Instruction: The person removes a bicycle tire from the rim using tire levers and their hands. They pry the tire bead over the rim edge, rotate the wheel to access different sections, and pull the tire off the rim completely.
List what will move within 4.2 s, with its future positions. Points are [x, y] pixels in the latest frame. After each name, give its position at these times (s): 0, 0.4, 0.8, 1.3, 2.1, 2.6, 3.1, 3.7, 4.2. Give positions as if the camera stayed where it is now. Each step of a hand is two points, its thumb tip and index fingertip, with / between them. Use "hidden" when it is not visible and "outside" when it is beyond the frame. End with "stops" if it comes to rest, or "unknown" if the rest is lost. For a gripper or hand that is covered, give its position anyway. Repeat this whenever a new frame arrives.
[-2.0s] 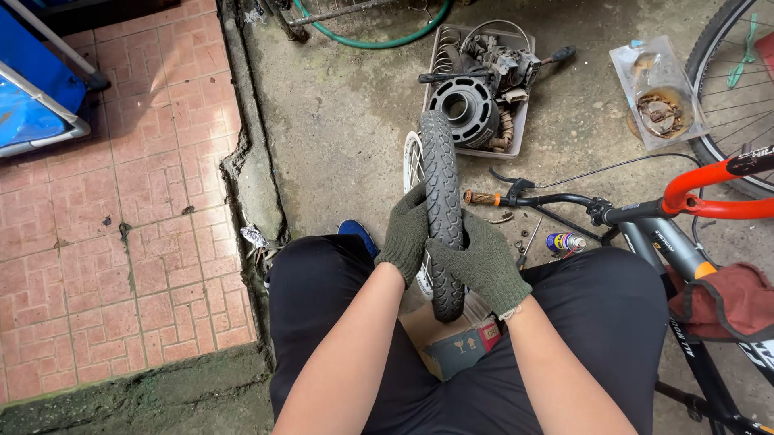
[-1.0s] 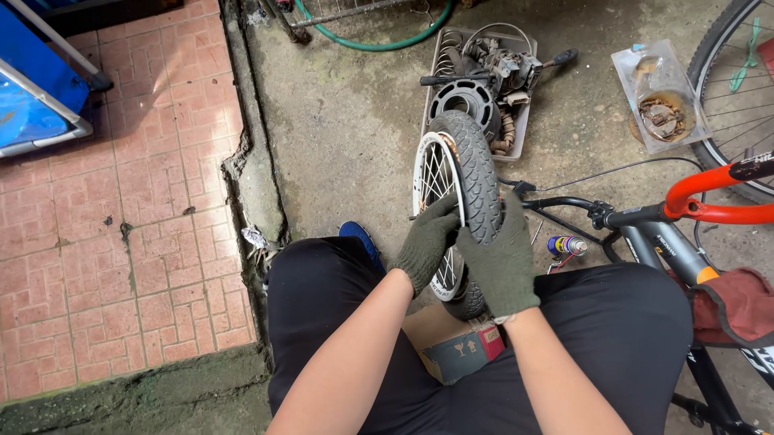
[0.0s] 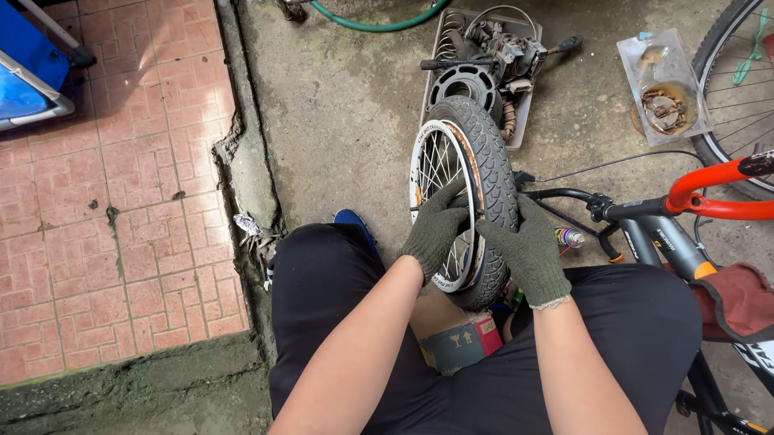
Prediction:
left hand: [463, 217]/[467, 181] [457, 211]/[459, 175] [464, 202]/[461, 172] [464, 199]/[458, 169] [475, 202]/[473, 167] [474, 204]/[472, 167] [480, 207]/[477, 163] [480, 206]/[459, 173] [465, 199]/[441, 168]
right hand: [483, 230]/[498, 199] [482, 214]/[499, 187] [483, 215]/[497, 191] [477, 225]/[493, 185] [493, 213]/[529, 178] [489, 212]/[522, 189] [490, 214]/[510, 188] [460, 211]/[466, 199] [453, 216]/[460, 208]

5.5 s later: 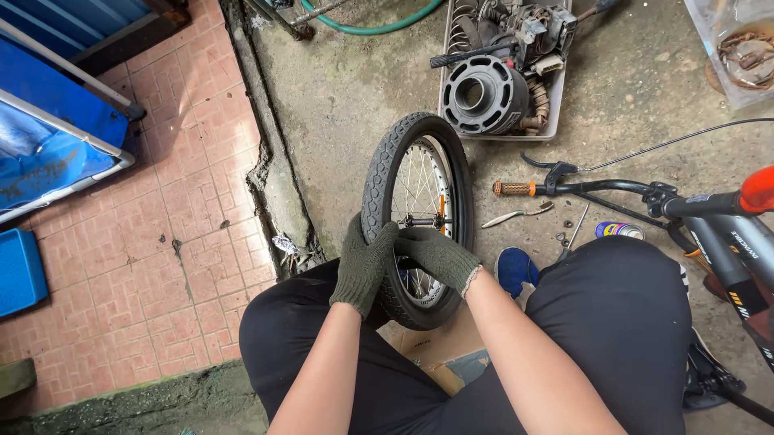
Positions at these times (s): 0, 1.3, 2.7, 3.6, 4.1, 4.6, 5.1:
small bicycle wheel with white rim and black tire: [418, 220] [417, 222] [428, 223] [438, 223] [435, 223] [441, 224] [446, 227]
left hand: [405, 220]/[371, 213] [410, 242]/[368, 203] [427, 214]/[391, 207] [443, 217]/[403, 201] [432, 211]/[395, 199] [439, 214]/[402, 201] [407, 211]/[418, 199]
right hand: [395, 241]/[387, 249] [405, 247]/[395, 238] [414, 250]/[405, 241] [416, 251]/[416, 241] [420, 258]/[414, 242] [426, 267]/[420, 249] [442, 247]/[435, 241]

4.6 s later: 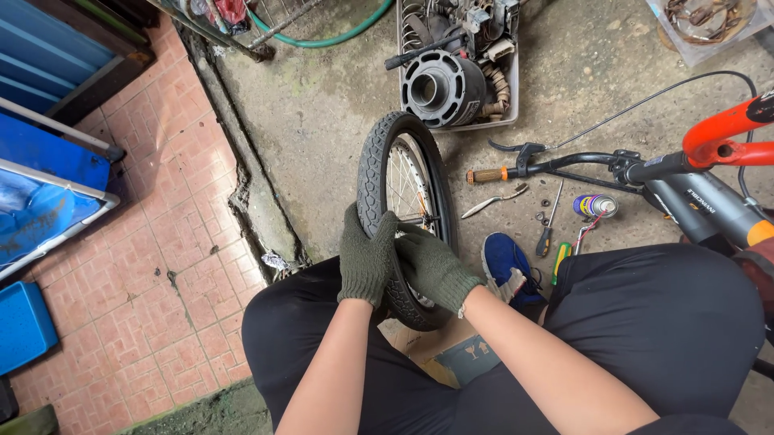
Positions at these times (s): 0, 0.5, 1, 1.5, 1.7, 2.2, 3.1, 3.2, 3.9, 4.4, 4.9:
small bicycle wheel with white rim and black tire: [406, 220] [407, 222] [410, 233] [414, 228] [414, 228] [427, 255] [444, 245] [441, 242] [428, 232] [419, 244] [433, 232]
left hand: [397, 210]/[363, 202] [365, 212]/[378, 198] [373, 220]/[390, 194] [391, 232]/[385, 218] [395, 236]/[396, 224] [428, 245]/[434, 237] [472, 239]/[475, 228] [470, 236]/[471, 229] [441, 239]/[445, 229] [434, 256]/[450, 237] [448, 241]/[448, 219]
right hand: [400, 264]/[392, 247] [404, 243]/[399, 237] [391, 260]/[395, 259] [368, 248]/[407, 205] [373, 241]/[419, 205] [388, 257]/[429, 220] [477, 238]/[505, 198] [477, 242]/[498, 197] [500, 200]/[495, 183] [444, 237]/[447, 220] [465, 224]/[480, 204]

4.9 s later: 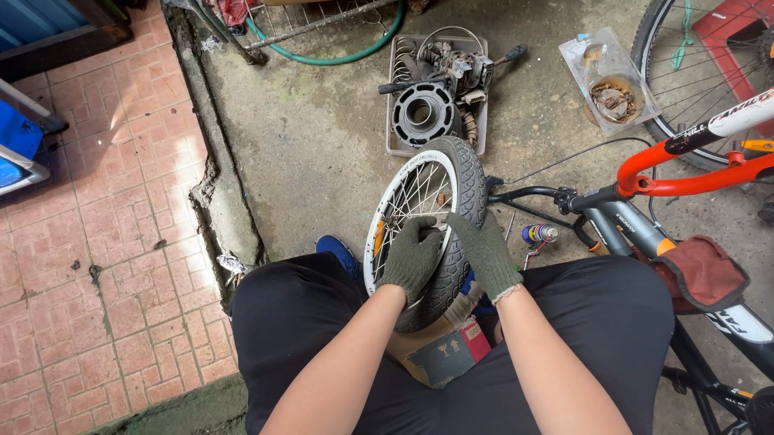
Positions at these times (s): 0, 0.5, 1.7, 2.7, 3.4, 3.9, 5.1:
small bicycle wheel with white rim and black tire: [424, 232] [425, 233] [377, 230] [397, 219] [395, 227] [396, 215] [403, 230]
left hand: [440, 237]/[438, 223] [451, 235]/[451, 230] [387, 230]/[356, 194] [277, 248]/[276, 190] [293, 223]/[294, 197] [297, 201]/[298, 185] [296, 190]/[317, 199]
right hand: [454, 224]/[463, 215] [475, 214]/[474, 210] [441, 198]/[440, 184] [542, 175]/[499, 173] [486, 189]/[496, 194] [490, 187]/[494, 194] [480, 188]/[490, 197]

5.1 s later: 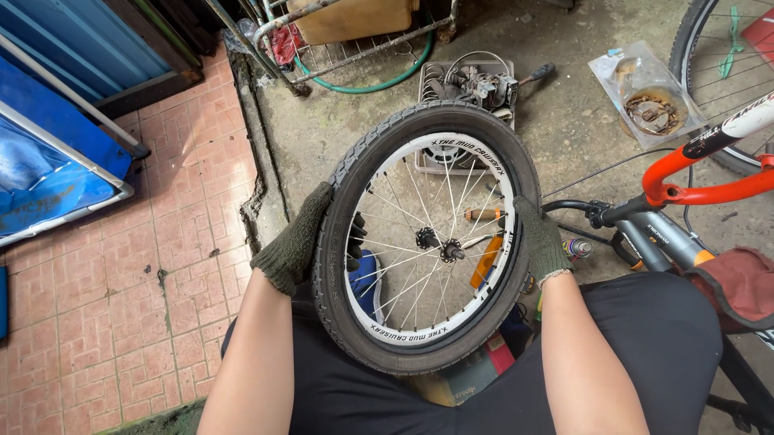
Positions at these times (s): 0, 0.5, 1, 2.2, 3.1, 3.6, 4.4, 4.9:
small bicycle wheel with white rim and black tire: [426, 238] [424, 236] [427, 245] [442, 253] [441, 253] [442, 249] [449, 248] [452, 240]
left hand: [324, 197]/[344, 206] [336, 191]/[351, 199] [353, 197]/[360, 202] [443, 223]/[453, 239] [445, 220]/[461, 238] [452, 237]/[457, 227] [451, 244]/[447, 229] [460, 256]/[463, 251]
right hand: [506, 199]/[518, 208] [504, 197]/[515, 210] [510, 206]/[519, 217] [449, 215]/[451, 217] [445, 224]/[458, 227] [456, 217]/[464, 213] [437, 228]/[486, 194] [451, 214]/[485, 199]

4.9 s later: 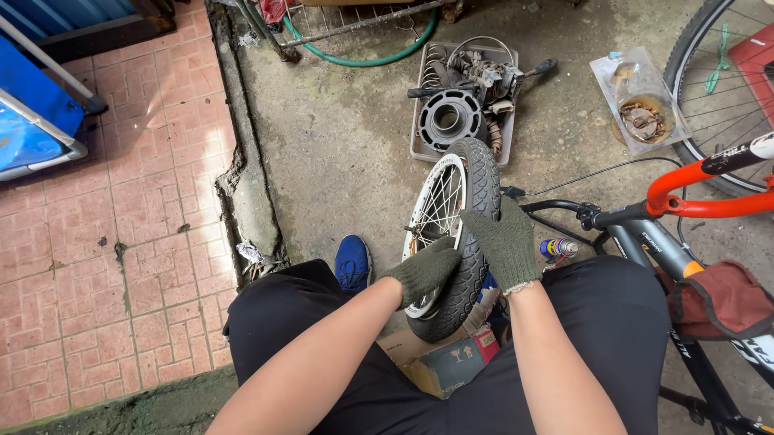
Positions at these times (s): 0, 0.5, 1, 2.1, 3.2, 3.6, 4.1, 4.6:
small bicycle wheel with white rim and black tire: [451, 238] [452, 233] [428, 229] [410, 204] [459, 176] [513, 266] [508, 243] [503, 236]
left hand: [458, 255]/[458, 249] [466, 244]/[463, 240] [455, 246]/[420, 222] [383, 219]/[375, 194] [314, 216]/[297, 168] [388, 232]/[343, 206] [399, 185]/[349, 156] [390, 183]/[355, 135]
right hand: [455, 214]/[486, 200] [477, 200]/[486, 184] [451, 208]/[453, 186] [442, 195]/[450, 198] [475, 139]/[492, 81] [538, 235]/[552, 186] [537, 234]/[548, 195] [524, 229]/[534, 195]

